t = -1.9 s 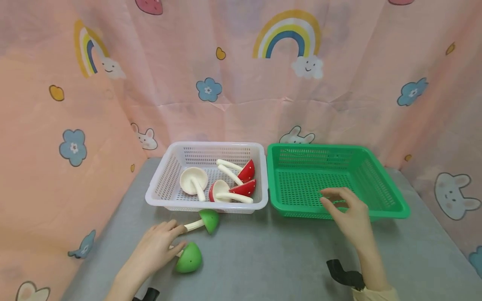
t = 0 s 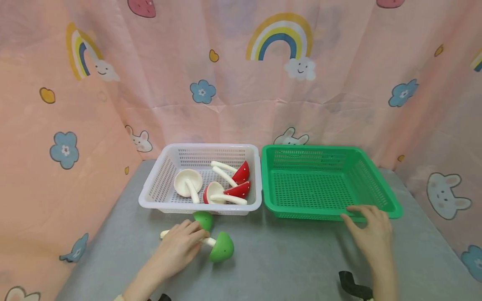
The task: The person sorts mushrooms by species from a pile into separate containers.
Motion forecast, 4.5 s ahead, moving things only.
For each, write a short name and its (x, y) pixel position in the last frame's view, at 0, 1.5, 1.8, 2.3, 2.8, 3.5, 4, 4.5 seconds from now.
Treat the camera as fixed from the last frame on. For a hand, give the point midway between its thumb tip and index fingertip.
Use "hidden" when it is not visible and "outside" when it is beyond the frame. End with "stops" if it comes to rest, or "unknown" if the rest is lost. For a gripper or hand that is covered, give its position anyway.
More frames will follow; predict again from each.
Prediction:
green-capped toy mushroom with white stem: (215, 245) (319, 190) (316, 197) (316, 202) (309, 199) stops
left hand: (213, 238) (313, 193) (309, 197) (308, 202) (314, 197) (294, 205) (265, 217) (220, 224)

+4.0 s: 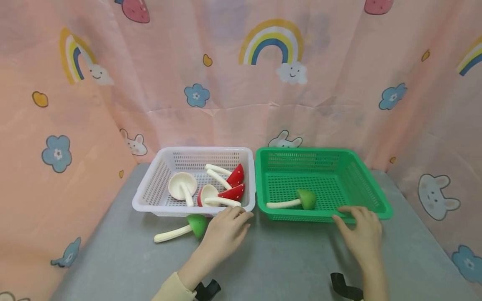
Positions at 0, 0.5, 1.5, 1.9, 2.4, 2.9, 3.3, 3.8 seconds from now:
green-capped toy mushroom with white stem: (192, 227) (192, 227) (191, 227) (199, 226) (245, 221) (285, 188) (299, 178) (296, 178)
left hand: (257, 219) (212, 226) (187, 231) (195, 230) (238, 222) (275, 191) (293, 183) (292, 185)

